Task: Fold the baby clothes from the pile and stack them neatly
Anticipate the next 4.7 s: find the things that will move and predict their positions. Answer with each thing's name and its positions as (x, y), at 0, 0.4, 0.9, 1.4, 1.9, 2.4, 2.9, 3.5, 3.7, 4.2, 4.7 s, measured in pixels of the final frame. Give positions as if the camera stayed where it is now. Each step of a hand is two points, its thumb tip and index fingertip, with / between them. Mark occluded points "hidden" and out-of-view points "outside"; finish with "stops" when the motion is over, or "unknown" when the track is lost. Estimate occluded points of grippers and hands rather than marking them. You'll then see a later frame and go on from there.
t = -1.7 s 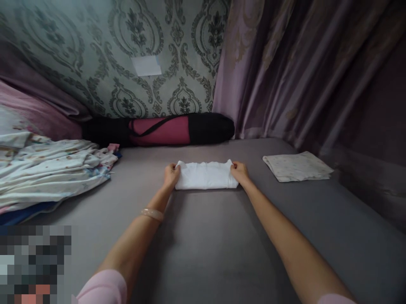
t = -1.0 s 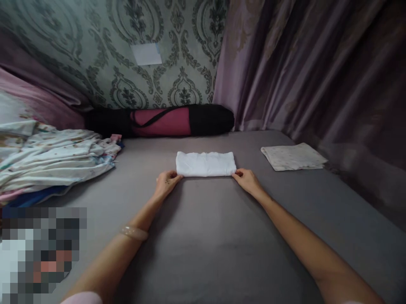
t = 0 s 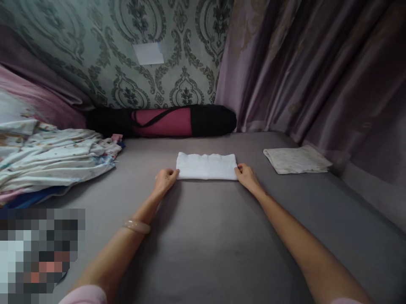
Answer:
left hand: (177, 171)/(175, 178) (201, 164)/(202, 161) (200, 163)/(191, 155) (189, 162)/(183, 156) (185, 169)/(182, 163) (182, 168)/(182, 162) (178, 168)/(182, 164) (176, 170)/(181, 164) (175, 171)/(181, 164) (172, 168)/(176, 161) (178, 166)/(177, 169)
right hand: (237, 169)/(236, 167) (203, 163)/(201, 158) (212, 164)/(211, 157) (228, 159)/(229, 154) (221, 163)/(223, 157) (208, 161)/(209, 153) (204, 164)/(205, 157) (192, 165)/(195, 157) (192, 164)/(195, 157) (173, 165)/(178, 157) (190, 166)/(189, 159)

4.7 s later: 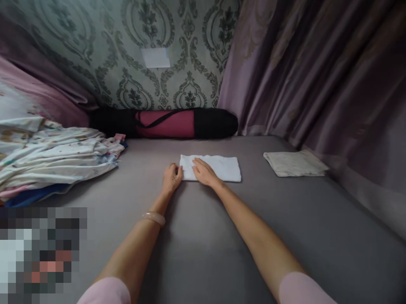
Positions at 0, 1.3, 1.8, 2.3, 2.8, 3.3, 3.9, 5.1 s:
white baby garment: (211, 168) (211, 170) (209, 187) (212, 201) (212, 199) (210, 198) (190, 197) (187, 197)
left hand: (181, 167)/(181, 170) (189, 170)/(183, 174) (185, 185)/(175, 191) (183, 195)/(183, 191) (209, 192)/(207, 183) (210, 194)/(207, 182) (203, 204)/(206, 192) (169, 190)/(170, 206)
right hand: (194, 167)/(192, 160) (233, 173)/(237, 176) (236, 194)/(244, 198) (240, 203)/(241, 206) (238, 200)/(237, 197) (231, 191)/(228, 189) (192, 196)/(193, 194) (173, 201)/(175, 206)

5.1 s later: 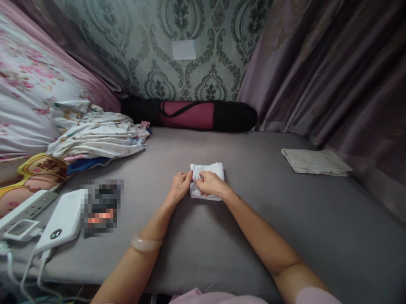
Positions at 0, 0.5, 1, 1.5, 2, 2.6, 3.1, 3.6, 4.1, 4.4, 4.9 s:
white baby garment: (208, 179) (206, 182) (206, 182) (209, 179) (209, 181) (209, 179) (212, 180) (216, 171) (222, 178) (220, 179) (217, 178)
left hand: (192, 172)/(192, 185) (197, 181)/(193, 181) (195, 180)/(192, 176) (188, 176)/(188, 174) (187, 175)/(187, 182) (197, 180)/(193, 189) (200, 175)/(198, 177) (201, 176)/(201, 172) (213, 179)/(212, 168) (208, 174)/(213, 167) (241, 181)/(235, 167)
right hand: (195, 181)/(197, 185) (206, 177)/(208, 165) (204, 179)/(207, 167) (192, 181)/(193, 168) (187, 186)/(190, 172) (192, 199)/(199, 177) (205, 190)/(203, 170) (225, 168)/(228, 164) (231, 182)/(228, 182) (233, 190)/(231, 195) (251, 183)/(247, 184)

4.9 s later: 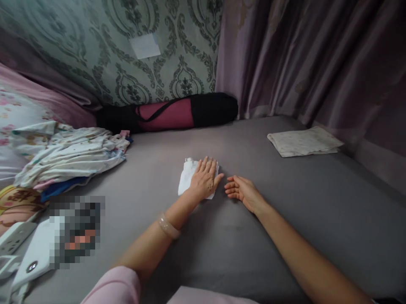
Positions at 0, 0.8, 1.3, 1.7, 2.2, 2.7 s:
left hand: (222, 177)/(217, 163) (201, 166)/(200, 155) (203, 176)/(198, 165) (217, 181)/(214, 168) (199, 167)/(196, 159) unknown
right hand: (233, 177)/(229, 180) (235, 176)/(230, 179) (234, 176)/(229, 179) (234, 176)/(229, 180) (228, 181)/(226, 182) (212, 180)/(217, 181)

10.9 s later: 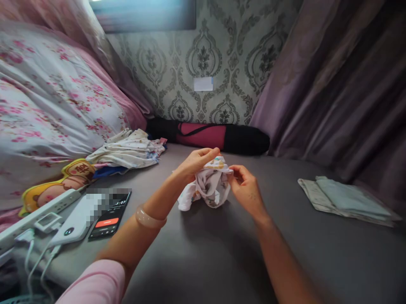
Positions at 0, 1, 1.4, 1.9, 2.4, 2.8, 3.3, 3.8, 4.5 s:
lion-print baby shirt: (207, 183) (246, 213) (244, 216) (241, 219) (239, 219) (240, 212) (241, 214) (237, 206) (228, 170)
left hand: (221, 152)/(220, 158) (234, 179)/(232, 176) (229, 187)/(244, 181) (245, 185)/(244, 192) (240, 182)/(241, 190) (223, 189)/(219, 191) (223, 195)/(216, 196) (211, 160)/(209, 165) (214, 117)/(209, 121)
right hand: (227, 173)/(227, 171) (274, 183)/(274, 190) (269, 183)/(267, 189) (265, 189)/(264, 198) (246, 187)/(243, 188) (256, 179)/(256, 182) (257, 178)/(255, 179) (261, 179)/(254, 176) (267, 127)/(262, 128)

